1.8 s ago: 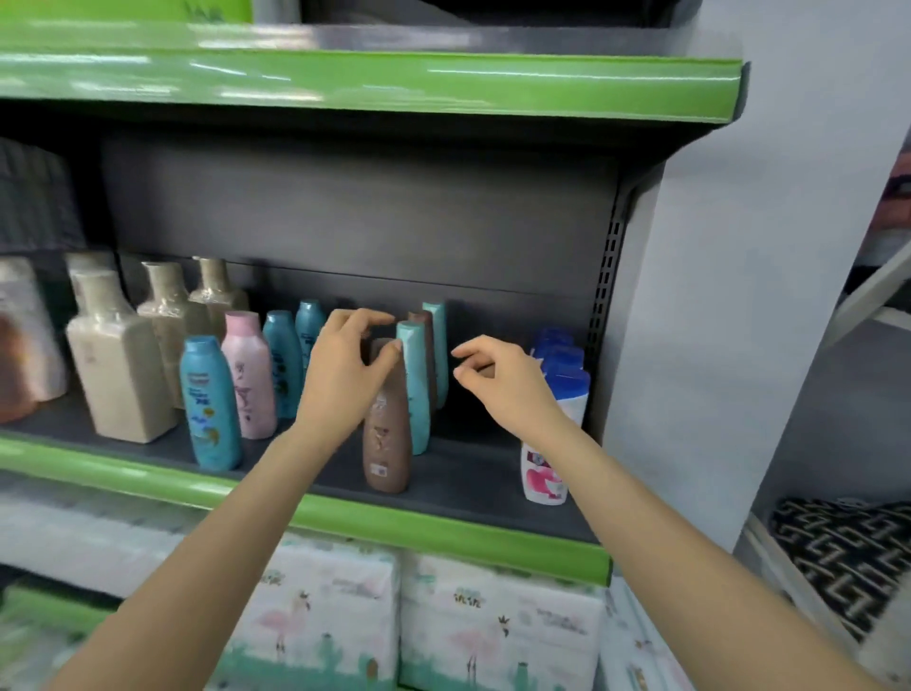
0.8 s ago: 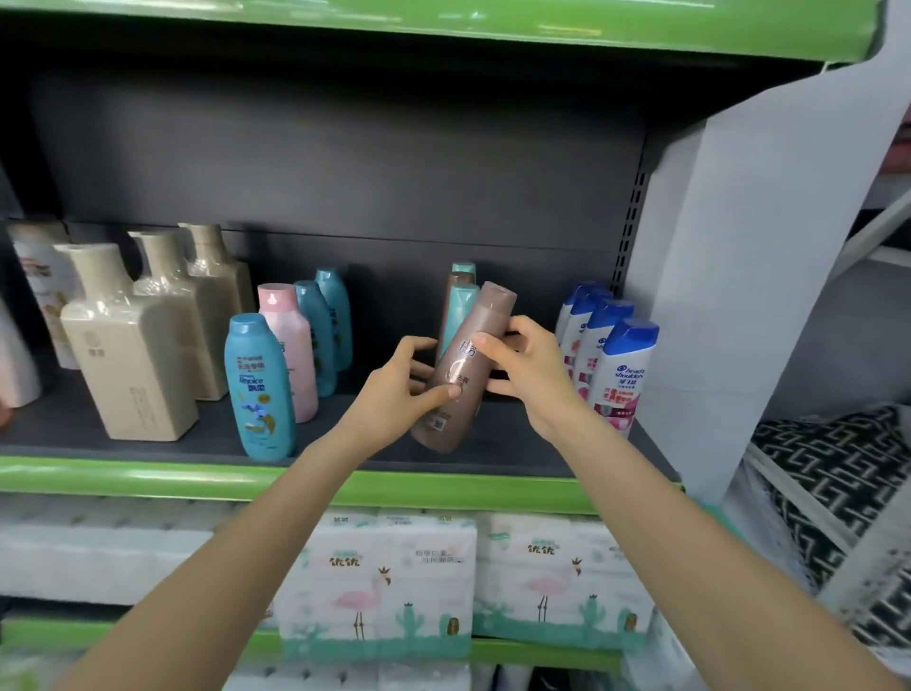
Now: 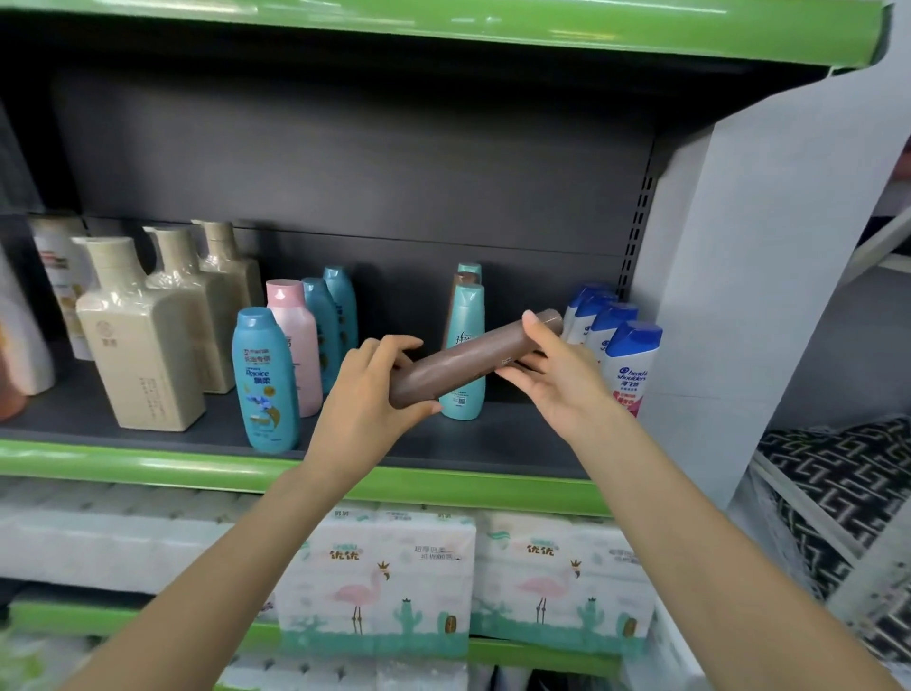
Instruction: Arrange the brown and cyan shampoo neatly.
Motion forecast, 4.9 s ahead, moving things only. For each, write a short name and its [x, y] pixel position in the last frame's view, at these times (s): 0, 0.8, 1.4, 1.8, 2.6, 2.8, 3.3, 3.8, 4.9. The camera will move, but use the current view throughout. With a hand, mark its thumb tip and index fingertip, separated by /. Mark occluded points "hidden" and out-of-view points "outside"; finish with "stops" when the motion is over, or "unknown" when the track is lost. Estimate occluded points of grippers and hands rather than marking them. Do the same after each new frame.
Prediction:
brown shampoo bottle: [473, 359] [453, 355] [477, 341] [477, 344] [464, 371] [462, 370] [475, 353] stops
cyan shampoo bottle: [464, 339] [464, 339] [464, 339] [464, 339] [464, 339] [464, 339] [464, 339] [498, 344] [538, 384]
left hand: [441, 403]/[420, 342] [397, 387]/[377, 341] [401, 365]/[424, 380] [477, 384]/[462, 341] [458, 362]/[455, 327] [461, 364]/[454, 329] [466, 323]/[473, 292] [467, 327]/[472, 301] [536, 451]/[525, 363]
right hand: [519, 320]/[517, 330] [523, 332]/[510, 331] [529, 306]/[523, 290] [495, 294]/[510, 290] [471, 344]/[474, 320] [472, 343]/[474, 318] [486, 296]/[473, 269] [494, 312]/[500, 286] [589, 320]/[596, 317]

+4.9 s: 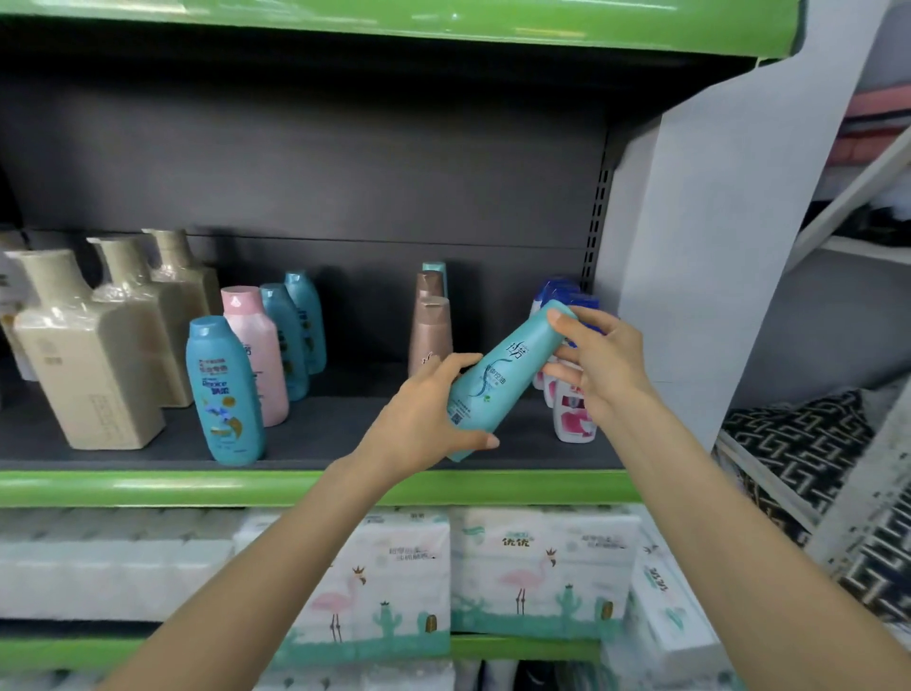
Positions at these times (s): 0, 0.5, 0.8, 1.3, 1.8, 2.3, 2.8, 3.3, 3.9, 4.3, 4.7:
cyan shampoo bottle: [501, 378] [497, 379] [495, 377] [489, 380] [476, 368] [491, 337] [486, 310] [446, 292] [443, 281] [404, 315] [404, 315]
left hand: [501, 444]/[487, 358] [476, 425]/[472, 357] [463, 429]/[456, 368] [425, 368]/[447, 379] [449, 405]/[440, 367] [480, 416]/[453, 351] [429, 327]/[427, 287] [431, 332]/[428, 301] stops
right hand: [547, 312]/[555, 308] [527, 330]/[509, 325] [537, 326]/[524, 323] [521, 332]/[507, 333] [514, 334]/[508, 332] [509, 323]/[512, 314] [485, 317]/[494, 285] [445, 323]/[442, 294] [440, 339]/[433, 305] [437, 301]/[430, 277] [437, 304]/[425, 277]

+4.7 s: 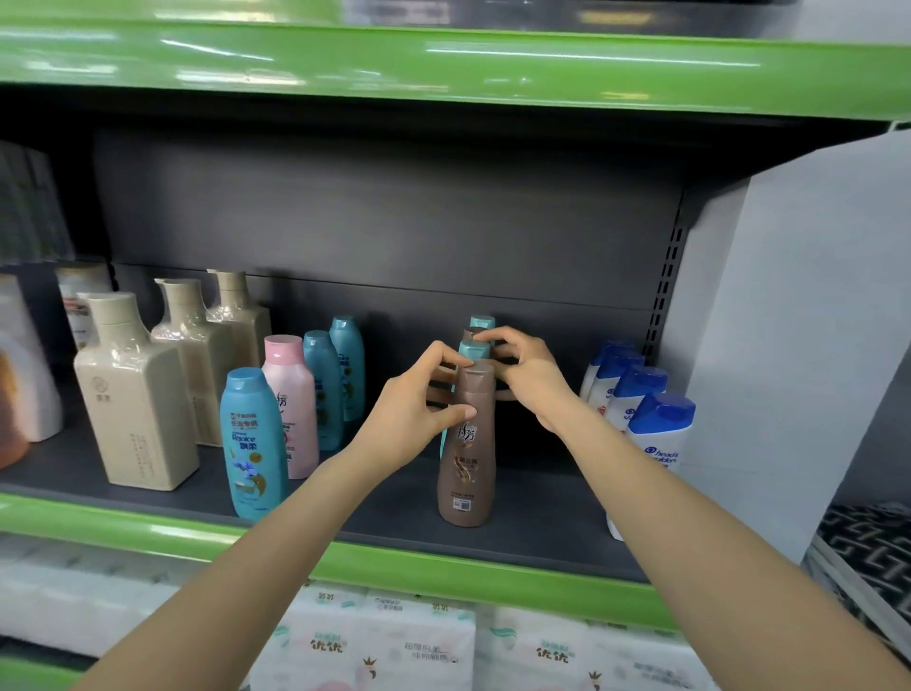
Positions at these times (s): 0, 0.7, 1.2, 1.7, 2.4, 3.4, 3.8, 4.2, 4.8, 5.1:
brown shampoo bottle: [471, 335] [477, 336] [491, 343] [528, 379] [582, 426] [562, 429] [546, 443] [552, 425] [593, 452] [636, 476]
left hand: [476, 410]/[471, 368] [458, 354]/[462, 338] [465, 357]/[465, 345] [511, 321]/[510, 304] [610, 463]/[580, 368] [533, 465]/[541, 386] [507, 433]/[511, 422] [510, 451]/[509, 412] [547, 502]/[527, 410] [546, 496]/[543, 415]
right hand: [482, 367]/[471, 337] [493, 341]/[483, 319] [493, 344]/[490, 329] [529, 308]/[540, 292] [615, 317]/[627, 307] [609, 339]/[589, 335] [612, 343]/[611, 361] [602, 346]/[593, 350] [627, 368]/[607, 367] [637, 375]/[629, 386]

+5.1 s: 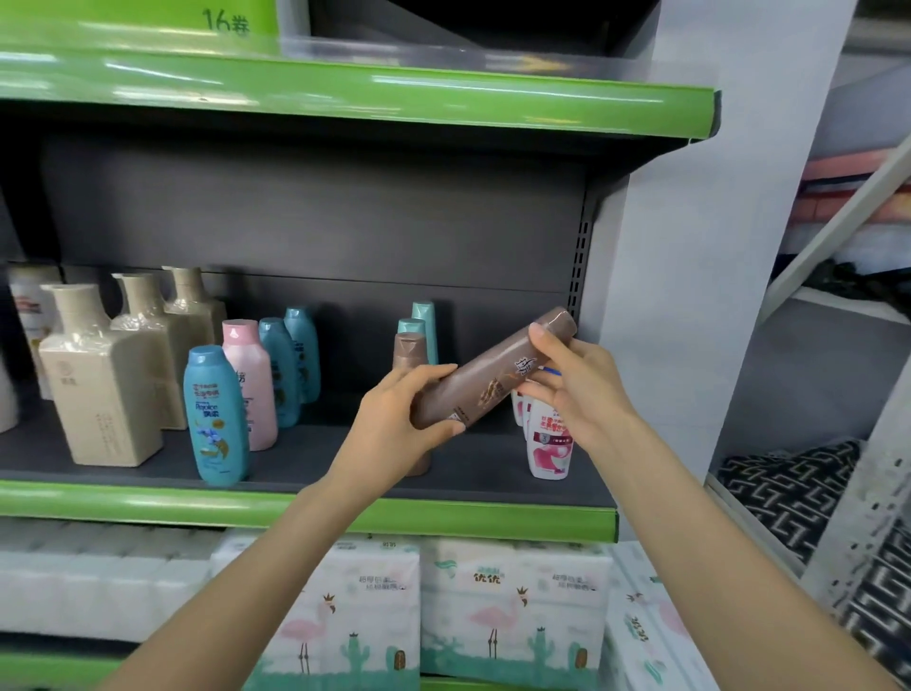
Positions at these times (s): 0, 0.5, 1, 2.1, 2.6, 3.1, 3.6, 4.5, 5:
brown shampoo bottle: [492, 375] [485, 355] [450, 345] [409, 352] [419, 330] stops
cyan shampoo bottle: [427, 319] [427, 319] [427, 319] [427, 319] [427, 319] [428, 308] [460, 326] [505, 391] [513, 418]
left hand: [461, 427]/[458, 364] [381, 336]/[389, 314] [367, 328]/[403, 313] [391, 328]/[404, 320] [382, 306]/[394, 300] [388, 314]/[414, 305] [402, 271]/[412, 268] [535, 437]/[498, 337] [514, 460]/[511, 413]
right hand: [528, 330]/[524, 339] [478, 301]/[496, 300] [428, 307]/[448, 307] [407, 321]/[409, 312] [440, 291]/[437, 292] [431, 316]/[417, 304] [455, 280]/[455, 268] [527, 306]/[532, 309] [544, 346]/[525, 356]

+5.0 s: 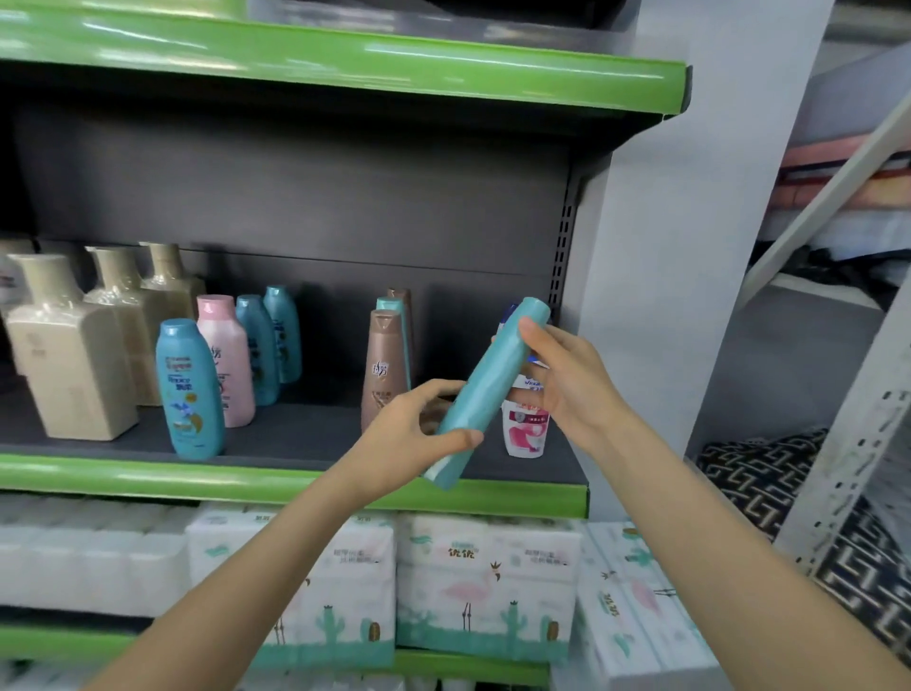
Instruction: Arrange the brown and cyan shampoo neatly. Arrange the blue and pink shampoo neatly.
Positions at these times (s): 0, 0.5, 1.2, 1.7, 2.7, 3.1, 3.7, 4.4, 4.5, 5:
cyan shampoo bottle: [484, 393] [484, 404] [490, 385] [485, 364] [438, 293] [421, 303] [409, 289] [386, 316] stops
left hand: [481, 433]/[480, 388] [426, 406]/[441, 404] [415, 387]/[450, 392] [472, 422]/[449, 357] [374, 285]/[390, 276] [373, 298]/[396, 290] [372, 297]/[395, 288] [371, 292]/[391, 284] [373, 288]/[387, 283] [329, 276]/[340, 271]
right hand: [514, 320]/[497, 332] [544, 346]/[531, 361] [536, 337]/[528, 345] [509, 328]/[506, 331] [436, 275]/[445, 265] [416, 305]/[422, 299] [414, 307]/[414, 292] [406, 291]/[401, 281] [405, 283]/[407, 275] [387, 244]/[375, 243]

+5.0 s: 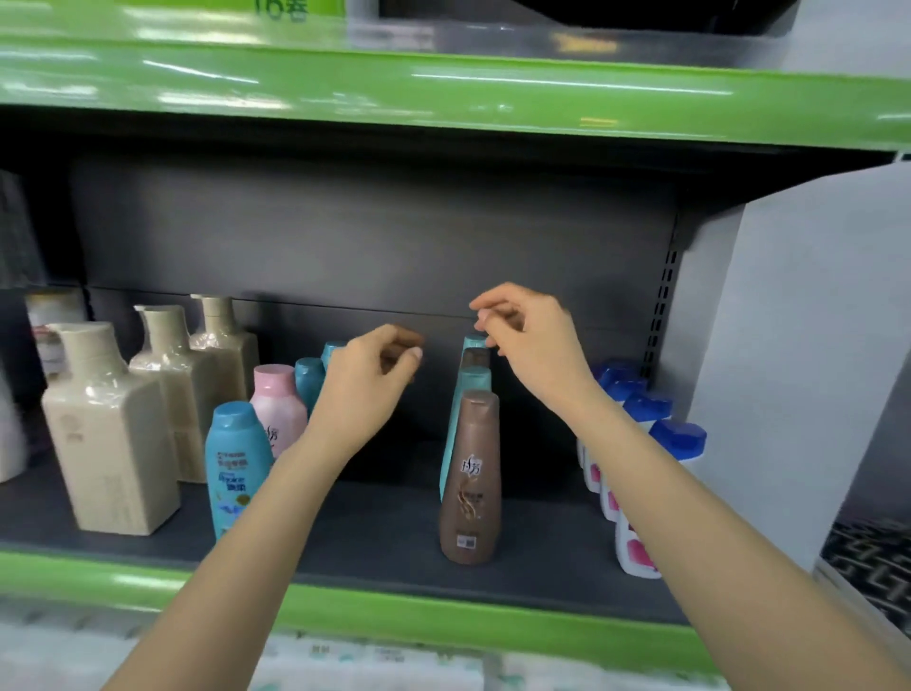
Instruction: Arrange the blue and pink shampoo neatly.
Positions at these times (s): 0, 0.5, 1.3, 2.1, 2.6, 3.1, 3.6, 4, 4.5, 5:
blue Rejoice shampoo bottle: [238, 470] [238, 470] [271, 458] [270, 469] [283, 447] [270, 438] [260, 454] [255, 461] [274, 471] [274, 482]
left hand: [412, 349]/[424, 343] [233, 427]/[213, 391] [227, 469]/[230, 405] [193, 505]/[226, 456] [132, 471]/[174, 473] [121, 472]/[162, 462] [161, 528]/[178, 457] [199, 492]/[208, 445] [229, 488]/[227, 449] [228, 483]/[229, 450]
right hand: [485, 312]/[470, 310] [300, 437]/[294, 416] [242, 431]/[257, 421] [222, 419]/[250, 417] [283, 418]/[285, 412] [272, 415]/[270, 411] [254, 415]/[255, 410] [227, 421]/[239, 399] [238, 443]/[240, 402] [240, 453]/[251, 420]

